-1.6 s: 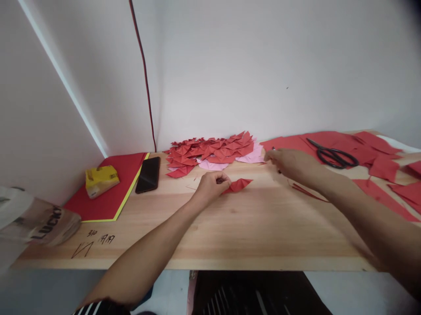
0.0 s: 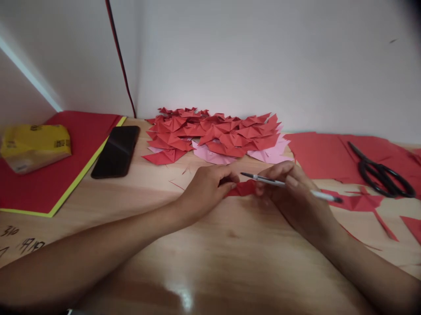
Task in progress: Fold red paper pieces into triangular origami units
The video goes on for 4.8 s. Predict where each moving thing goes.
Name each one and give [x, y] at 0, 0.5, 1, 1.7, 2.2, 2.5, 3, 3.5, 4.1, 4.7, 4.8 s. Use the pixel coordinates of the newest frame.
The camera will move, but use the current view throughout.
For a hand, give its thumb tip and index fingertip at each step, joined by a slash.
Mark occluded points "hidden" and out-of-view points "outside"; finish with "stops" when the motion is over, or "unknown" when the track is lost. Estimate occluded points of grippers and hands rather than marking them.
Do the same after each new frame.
white pen with black cap: [291, 187] [308, 208] [302, 209] stops
right hand: [284, 176]/[276, 180] [261, 190]/[262, 191] [255, 192]/[257, 194] [255, 191]/[256, 195] [255, 191]/[257, 196] [254, 191]/[256, 195] [254, 192]/[257, 196] [253, 193]/[256, 195] [257, 191]/[260, 194] stops

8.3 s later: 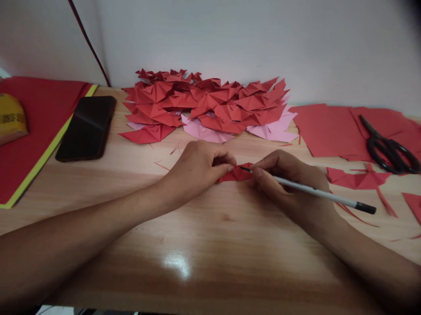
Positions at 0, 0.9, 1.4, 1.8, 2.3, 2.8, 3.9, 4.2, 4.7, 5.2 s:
small red folded origami unit: [237, 174] [236, 174] [239, 173] [240, 167] [237, 152] [225, 55] [217, 77] stops
white pen with black cap: [307, 189] [308, 190] [318, 186] [295, 176] [301, 171] [291, 171] [403, 211] [391, 204] [341, 197] [292, 190]
larger red folded origami unit: [357, 179] [357, 179] [357, 179] [357, 179] [357, 179] [357, 179] [358, 177] [359, 169] [258, 161] [231, 181]
left hand: [230, 168]/[237, 171] [229, 168]/[236, 171] [228, 168]/[236, 170] [232, 164]/[237, 164] [223, 147]/[229, 146] [206, 48]/[215, 50] [218, 156]/[229, 159] [220, 162]/[230, 165] [245, 178]/[238, 151] [235, 167]/[225, 161]
right hand: [254, 173]/[257, 177] [257, 174]/[259, 179] [263, 166]/[262, 167] [261, 160]/[258, 151] [271, 152]/[266, 148] [268, 150]/[260, 149] [380, 183]/[381, 173] [372, 178]/[365, 179] [281, 181]/[274, 175] [243, 183]/[237, 171]

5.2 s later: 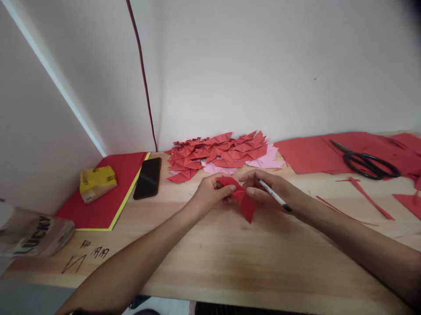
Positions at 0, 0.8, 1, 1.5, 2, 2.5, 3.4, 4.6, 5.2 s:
white pen with black cap: [274, 194] [285, 199] [311, 195] [294, 217] [292, 217] stops
larger red folded origami unit: [241, 196] [249, 193] [249, 193] [239, 201] stops
left hand: [240, 186]/[235, 185] [245, 200]/[244, 196] [245, 202]/[247, 198] [243, 205]/[245, 207] stops
right hand: [244, 193]/[243, 189] [254, 187]/[262, 188] [288, 175]/[263, 163] [249, 207]/[250, 203] [249, 207]/[250, 205] [249, 208]/[250, 206] [248, 206]/[249, 206] stops

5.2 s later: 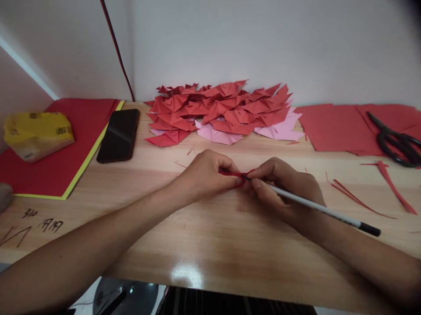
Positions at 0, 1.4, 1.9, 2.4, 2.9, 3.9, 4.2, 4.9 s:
white pen with black cap: [310, 204] [311, 206] [306, 205] [304, 204] [315, 203] [310, 203] [309, 202] [301, 189]
larger red folded origami unit: [236, 174] [237, 174] [235, 175] [235, 175] [239, 175] [237, 174] [237, 174] [247, 177]
right hand: [253, 182]/[252, 182] [253, 183]/[252, 181] [251, 184]/[250, 182] [250, 184]/[250, 182] [255, 180]/[255, 181] [254, 181]/[253, 180] [253, 181]/[253, 181] [260, 164]/[255, 155]

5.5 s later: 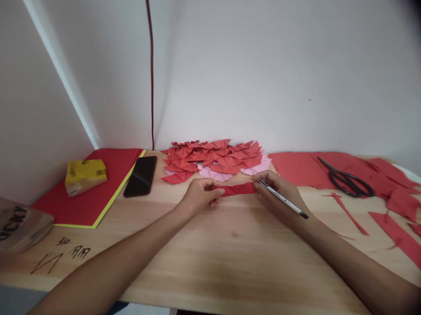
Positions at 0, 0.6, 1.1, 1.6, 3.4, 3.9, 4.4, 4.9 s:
white pen with black cap: [282, 199] [284, 144] [259, 145] [293, 149] [280, 170] stops
larger red folded origami unit: [237, 189] [240, 140] [235, 143] [240, 144] stops
flat red paper sheet: [294, 168] [294, 168] [294, 168] [294, 168] [253, 190] [240, 192] [242, 192] [242, 196]
left hand: [227, 191]/[225, 190] [220, 187]/[222, 181] [220, 188]/[223, 183] [221, 188]/[223, 184] [228, 183]/[226, 171] [230, 188]/[230, 183] [230, 187]/[231, 182] [215, 185]/[223, 167]
right hand: [254, 184]/[253, 180] [261, 137]/[260, 135] [252, 141]/[251, 142] [289, 143]/[277, 137] [280, 195]/[276, 198] [258, 182]/[258, 198] [262, 187]/[270, 201] [271, 202]/[255, 201]

